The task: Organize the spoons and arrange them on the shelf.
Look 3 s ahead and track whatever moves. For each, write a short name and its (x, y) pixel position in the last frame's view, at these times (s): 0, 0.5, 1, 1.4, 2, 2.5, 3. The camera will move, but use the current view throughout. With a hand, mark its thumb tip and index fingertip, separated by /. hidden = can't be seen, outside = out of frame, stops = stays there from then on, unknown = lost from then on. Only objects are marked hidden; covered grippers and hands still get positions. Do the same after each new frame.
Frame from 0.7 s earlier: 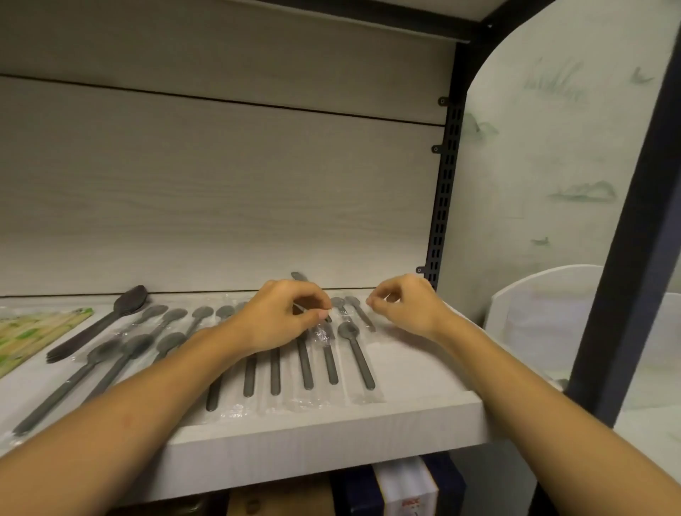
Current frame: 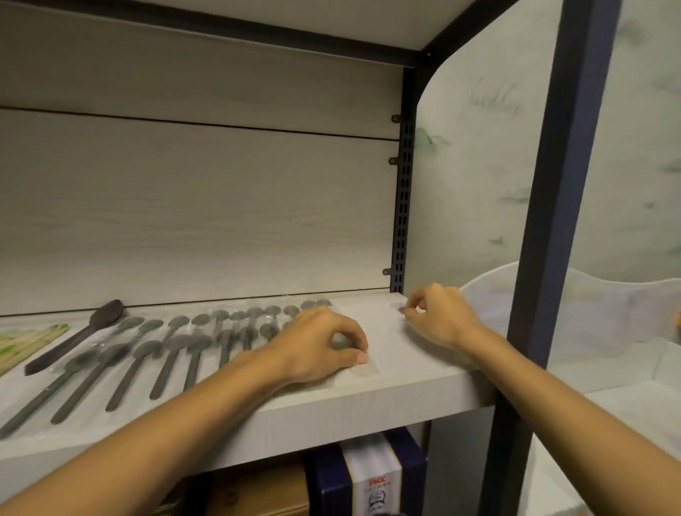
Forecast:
gray plastic spoon in clear wrapper: (316, 317) (344, 333) (349, 338) stops
gray plastic spoon in clear wrapper: (411, 314) (419, 321) (394, 309) (367, 305) (354, 308) (347, 310) (347, 310)
left hand: (368, 354)/(369, 348) (362, 352)/(362, 352) (355, 351)/(355, 354) (347, 348)/(347, 339) (347, 350)/(357, 342) (346, 356)/(356, 338) (355, 360)/(358, 340)
right hand: (410, 306)/(407, 311) (427, 322)/(420, 323) (405, 315)/(397, 312) (373, 303)/(372, 311) (367, 310)/(352, 312) (367, 307)/(348, 300) (355, 316)/(350, 317)

